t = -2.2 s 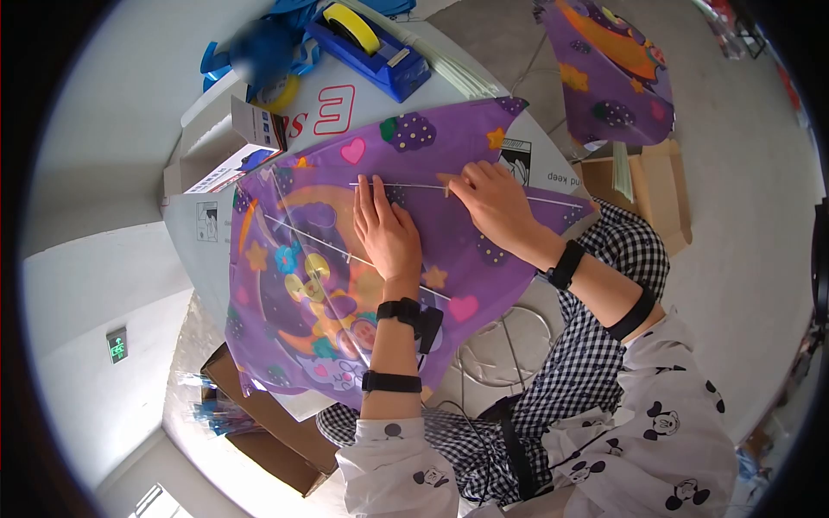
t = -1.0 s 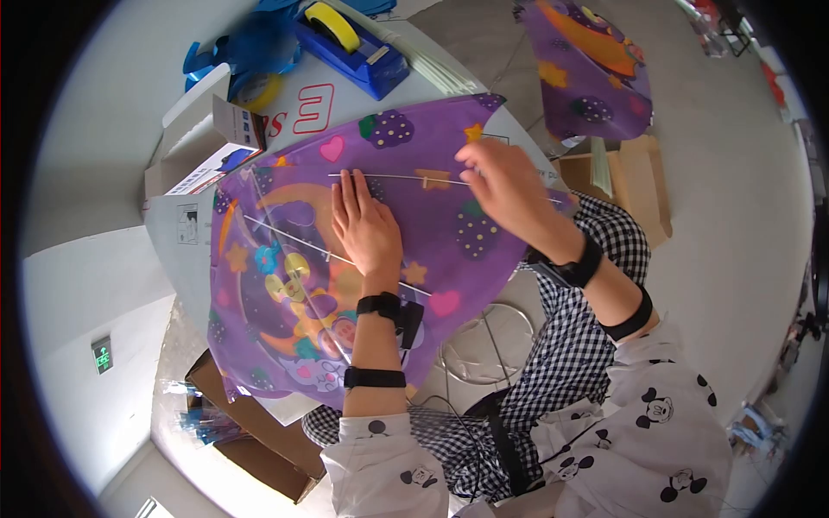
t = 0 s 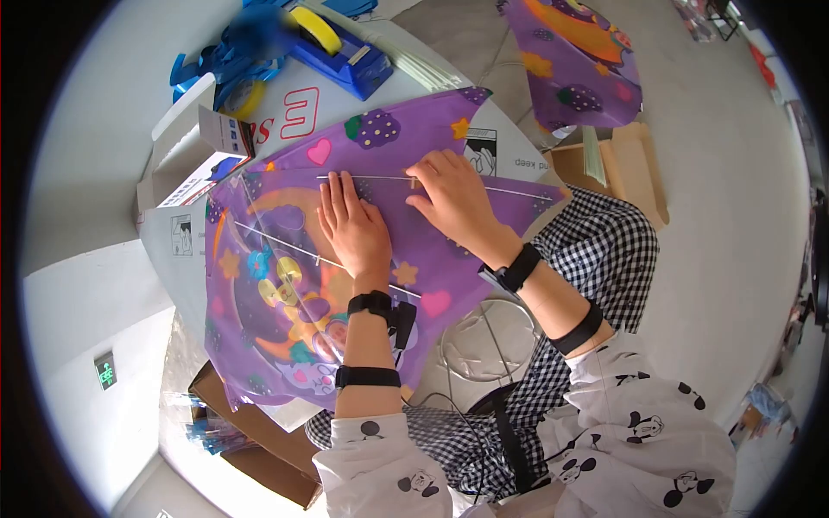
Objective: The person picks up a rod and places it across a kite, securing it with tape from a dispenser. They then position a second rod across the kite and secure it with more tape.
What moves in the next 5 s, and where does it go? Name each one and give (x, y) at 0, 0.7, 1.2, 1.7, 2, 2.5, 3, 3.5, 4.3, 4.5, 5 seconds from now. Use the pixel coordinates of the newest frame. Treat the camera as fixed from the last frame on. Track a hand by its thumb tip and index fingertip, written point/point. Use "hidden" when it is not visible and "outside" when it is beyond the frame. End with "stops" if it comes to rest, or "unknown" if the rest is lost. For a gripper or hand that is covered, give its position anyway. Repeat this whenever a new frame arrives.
thin white rod with small connector: (413, 180) (420, 180) (423, 181) (427, 181) stops
right hand: (415, 195)/(415, 178) (428, 188)/(431, 179) (432, 190)/(432, 181) (457, 198)/(451, 164) (481, 228)/(478, 196) (504, 240)/(504, 212) (510, 242)/(510, 218) (515, 230)/(517, 205) (512, 222)/(514, 199) (514, 221)/(515, 198) (519, 195)/(522, 191)

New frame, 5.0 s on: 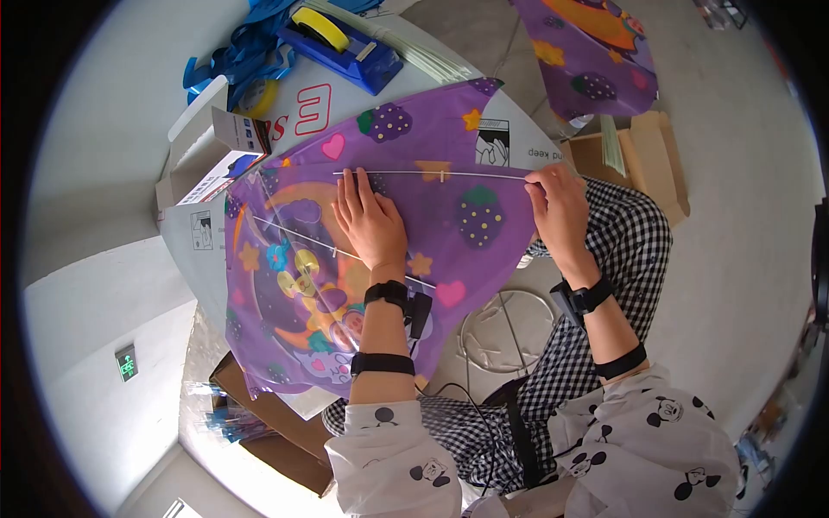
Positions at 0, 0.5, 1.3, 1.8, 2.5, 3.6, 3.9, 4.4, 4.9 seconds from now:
long strip of clear tape: hidden hidden hidden hidden hidden hidden (371, 50) (467, 113) (479, 123)
right hand: (531, 185)/(533, 181) (529, 177)/(532, 177) (528, 183)/(530, 181) (528, 184)/(530, 182) (527, 184)/(528, 178) (347, 39)/(355, 43) (350, 39)/(366, 44) (549, 184)/(550, 193) (566, 207)/(570, 211)

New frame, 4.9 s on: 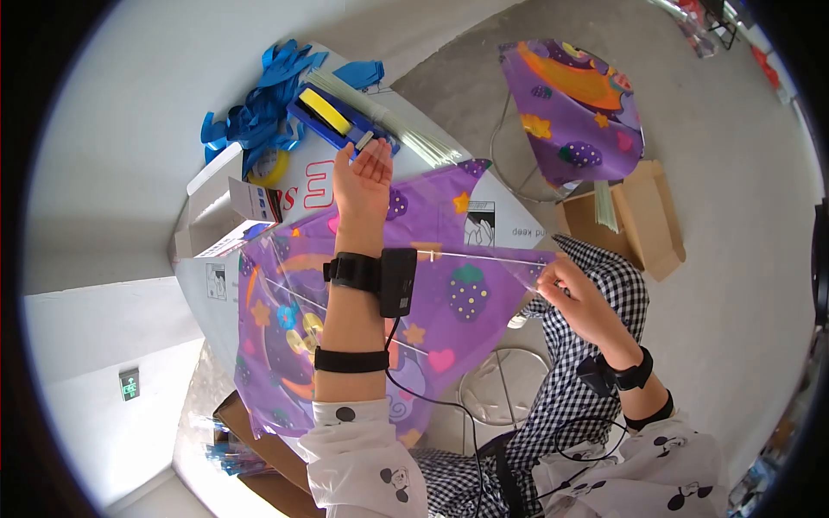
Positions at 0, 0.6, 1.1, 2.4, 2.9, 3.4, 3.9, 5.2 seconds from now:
long strip of clear tape: (464, 211) (463, 218) (441, 281) (436, 259) (439, 257) (434, 256) stops
purple cartoon-printed kite: (326, 311) (326, 311) (326, 311) (326, 311) (364, 313) stops
left hand: (349, 146)/(374, 141) (379, 143)/(378, 144) (306, 247)/(301, 242) (329, 248)/(328, 247) (334, 248)/(334, 250) (331, 246)/(329, 246) stops
right hand: (541, 286)/(546, 288) (544, 294)/(550, 293) (561, 316)/(562, 306) (546, 264)/(550, 262) (551, 264)/(560, 256) (539, 267)/(549, 261) (531, 268)/(543, 262) (529, 260)/(538, 255)

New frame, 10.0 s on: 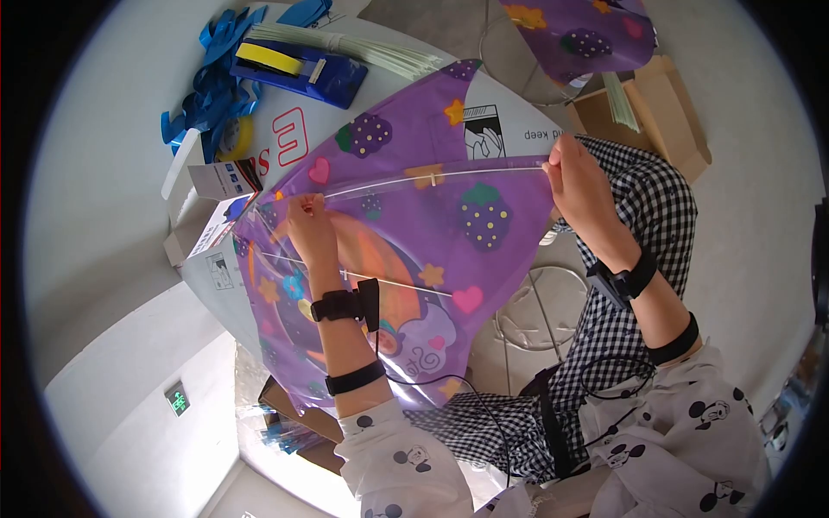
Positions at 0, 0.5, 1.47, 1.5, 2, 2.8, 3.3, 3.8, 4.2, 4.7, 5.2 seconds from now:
right hand: (550, 163)/(558, 157) (551, 163)/(557, 158) (549, 167)/(563, 159) (549, 168)/(564, 160) (551, 173)/(571, 161) (554, 183)/(560, 176) (559, 170)/(559, 166) (559, 166)/(558, 162) (551, 165)/(557, 158) stops

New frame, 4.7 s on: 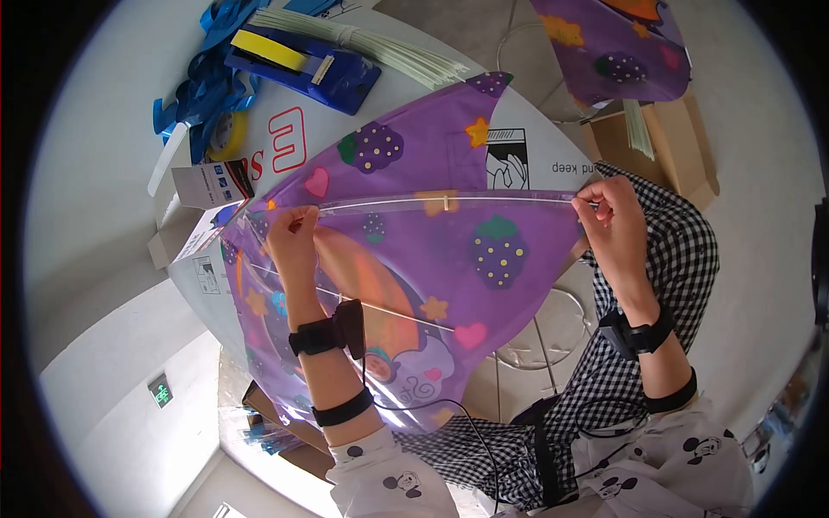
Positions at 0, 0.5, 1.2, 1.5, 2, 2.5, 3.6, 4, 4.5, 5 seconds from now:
left hand: (313, 210)/(311, 210) (312, 213)/(311, 213) (315, 209)/(311, 209) (315, 208)/(311, 211) (320, 206)/(309, 208) (321, 208)/(312, 210) (319, 204)/(311, 207) (318, 203)/(310, 206) (333, 214)/(306, 199) (378, 245)/(329, 214)
right hand: (579, 203)/(585, 200) (579, 204)/(586, 202) (576, 199)/(588, 201) (575, 200)/(588, 201) (583, 201)/(592, 187) (333, 209)/(325, 206) (461, 208)/(464, 212) (565, 208)/(569, 214) (514, 274)/(500, 229) (499, 269)/(477, 219)

